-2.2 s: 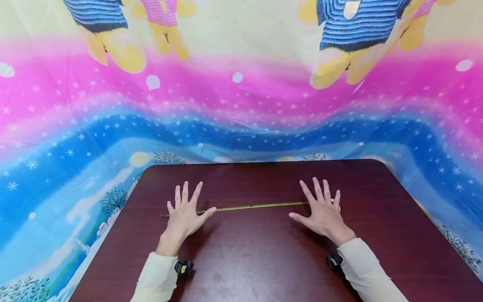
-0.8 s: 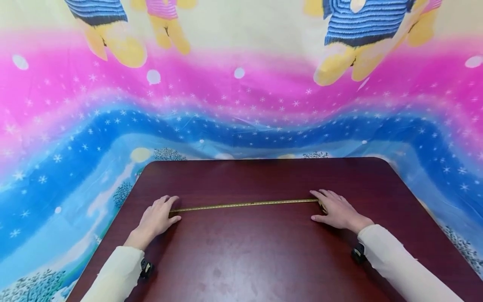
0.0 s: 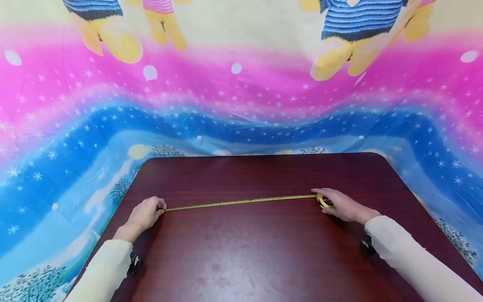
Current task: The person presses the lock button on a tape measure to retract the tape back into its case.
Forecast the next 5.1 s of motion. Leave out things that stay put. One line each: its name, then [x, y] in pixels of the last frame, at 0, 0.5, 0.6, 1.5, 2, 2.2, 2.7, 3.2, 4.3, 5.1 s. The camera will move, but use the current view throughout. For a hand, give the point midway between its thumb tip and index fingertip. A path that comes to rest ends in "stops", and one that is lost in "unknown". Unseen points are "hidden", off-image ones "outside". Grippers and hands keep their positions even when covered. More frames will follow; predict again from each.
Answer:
yellow and black tape measure: [325, 200] [327, 200] [329, 199] [332, 197] [334, 196] [333, 198] [331, 199] [330, 199] [322, 199] [320, 198]
left hand: [166, 211] [163, 209] [163, 207] [163, 204] [161, 204] [160, 203] [162, 204] [163, 200] [165, 199] [169, 198]
right hand: [320, 201] [324, 204] [326, 205] [328, 204] [331, 201] [330, 196] [329, 200] [328, 199] [319, 200] [316, 199]

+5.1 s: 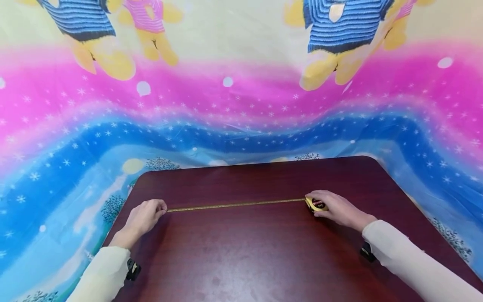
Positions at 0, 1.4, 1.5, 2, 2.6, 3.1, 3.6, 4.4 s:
yellow and black tape measure: [316, 204] [306, 205] [305, 206] [303, 205] [302, 205] [304, 204] [303, 205] [297, 206]
left hand: [166, 213] [181, 214] [182, 214] [190, 213] [197, 213] [199, 214] [198, 213] [203, 212]
right hand: [313, 205] [303, 206] [302, 207] [300, 206] [299, 207] [301, 207] [298, 206] [293, 207]

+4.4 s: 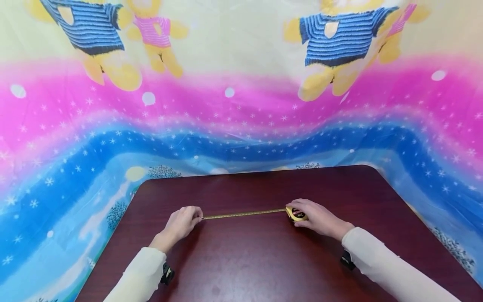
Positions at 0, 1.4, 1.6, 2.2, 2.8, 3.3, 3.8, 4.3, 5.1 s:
yellow and black tape measure: [297, 215] [292, 215] [291, 214] [291, 214] [290, 215] [288, 215] [288, 216] [284, 216] [281, 217]
left hand: [204, 220] [210, 219] [211, 219] [213, 216] [220, 218] [225, 219] [229, 219] [233, 217] [239, 218]
right hand: [293, 216] [288, 217] [288, 216] [288, 215] [287, 216] [286, 217] [285, 218] [281, 217] [278, 219]

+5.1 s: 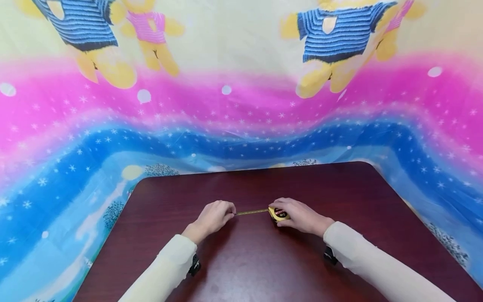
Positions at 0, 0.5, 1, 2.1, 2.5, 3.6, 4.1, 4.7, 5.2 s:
yellow and black tape measure: [279, 214] [275, 212] [274, 213] [268, 213] [266, 215] [265, 215] [271, 213] [282, 207] [289, 205]
left hand: [237, 215] [241, 214] [245, 213] [257, 210] [258, 211] [258, 210] [252, 209] [238, 210] [229, 213]
right hand: [276, 216] [272, 215] [270, 215] [265, 215] [264, 218] [262, 218] [267, 215] [277, 209] [285, 206]

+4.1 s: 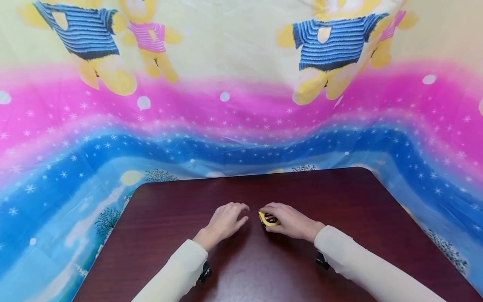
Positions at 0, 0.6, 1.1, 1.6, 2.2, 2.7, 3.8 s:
yellow and black tape measure: [269, 219] [280, 213] [287, 211] [298, 207] [306, 207] stops
left hand: [251, 215] [236, 216] [227, 219] [221, 221] [220, 222] [221, 225] [218, 220]
right hand: [265, 221] [275, 214] [283, 212] [295, 208] [303, 207] stops

